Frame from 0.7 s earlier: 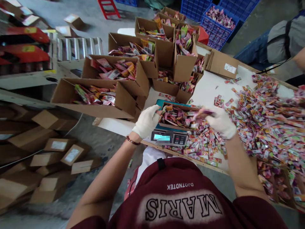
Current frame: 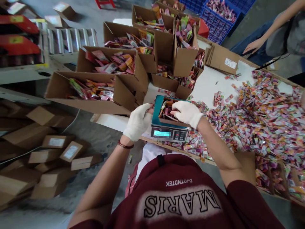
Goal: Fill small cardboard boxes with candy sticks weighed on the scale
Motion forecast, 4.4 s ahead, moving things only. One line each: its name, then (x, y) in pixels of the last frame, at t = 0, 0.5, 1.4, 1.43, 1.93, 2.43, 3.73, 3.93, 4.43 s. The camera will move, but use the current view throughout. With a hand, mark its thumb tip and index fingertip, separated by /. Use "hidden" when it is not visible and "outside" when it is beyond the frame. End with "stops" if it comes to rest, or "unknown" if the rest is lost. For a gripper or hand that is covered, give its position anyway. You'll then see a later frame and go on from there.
small cardboard box of candy sticks: (173, 113) (175, 112) (213, 75) (211, 74) (208, 81) stops
small cardboard box of candy sticks: (257, 172) (257, 172) (257, 172) (257, 172) (243, 137) (240, 133) (179, 111) (180, 111) (178, 109)
left hand: (153, 111)/(155, 109) (164, 111)/(162, 110) (156, 113)/(156, 112) (157, 112)/(157, 112) (168, 113)/(166, 112) (175, 114)/(174, 114) (157, 112)/(156, 108) (163, 111)/(161, 107) (165, 112)/(165, 110)
right hand: (172, 113)/(174, 113) (176, 116)/(176, 116) (200, 82)/(203, 81) (197, 80)/(201, 79) (219, 140)/(223, 141) (223, 148)/(221, 145) (211, 135)/(213, 131) (214, 127)/(213, 123) (178, 108)/(176, 110)

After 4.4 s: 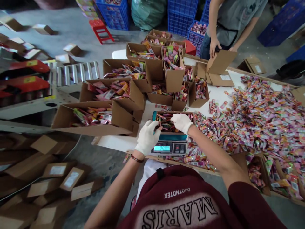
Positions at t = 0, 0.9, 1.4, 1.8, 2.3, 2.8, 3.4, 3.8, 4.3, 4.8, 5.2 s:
small cardboard box of candy sticks: (173, 123) (174, 124) (174, 124) (180, 118) (206, 66) (193, 66) (195, 70) stops
small cardboard box of candy sticks: (253, 172) (253, 172) (253, 172) (253, 172) (253, 172) (253, 172) (248, 168) (207, 126) (170, 124) stops
left hand: (161, 127)/(161, 125) (147, 130)/(146, 126) (144, 132)/(145, 129) (146, 126)/(148, 124) (141, 126)/(143, 125) (148, 124)/(148, 124) (173, 124)/(173, 124) (163, 123)/(164, 122) (151, 127)/(151, 122) (144, 134)/(143, 130) (163, 133)/(160, 127)
right hand: (174, 122)/(173, 123) (219, 120)/(217, 120) (209, 124)/(208, 120) (188, 129)/(188, 129) (198, 71)/(203, 69) (195, 77)/(200, 72) (240, 163)/(235, 156) (202, 141)/(196, 139) (196, 133)/(194, 126) unknown

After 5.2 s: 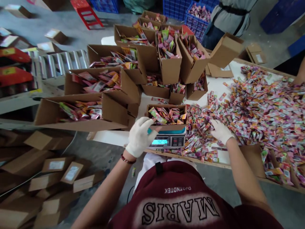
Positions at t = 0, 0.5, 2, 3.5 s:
left hand: (159, 127)/(156, 121) (156, 116)/(158, 117) (138, 125)/(139, 119) unknown
right hand: (210, 131)/(209, 122) (169, 113)/(171, 113) (174, 130)/(173, 129) unknown

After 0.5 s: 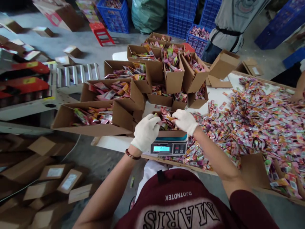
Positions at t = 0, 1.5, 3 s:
left hand: (161, 123)/(162, 123) (144, 130)/(145, 125) unknown
right hand: (173, 120)/(174, 120) (177, 137)/(175, 136) unknown

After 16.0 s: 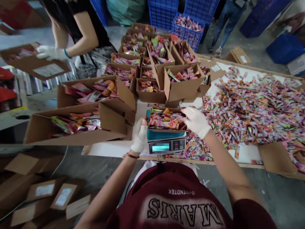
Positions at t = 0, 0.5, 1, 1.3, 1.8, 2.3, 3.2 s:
handful of candy sticks: (180, 114) (195, 113) (205, 120) hidden hidden hidden hidden
left hand: (144, 122)/(148, 118) (142, 121)/(148, 116) (135, 132)/(141, 129) (127, 138)/(134, 135) (135, 137)/(140, 136) (143, 135)/(147, 134) (122, 144)/(126, 143)
right hand: (184, 119)/(182, 114) (203, 117)/(202, 115) (202, 122)/(200, 117) (180, 119)/(177, 117) unknown

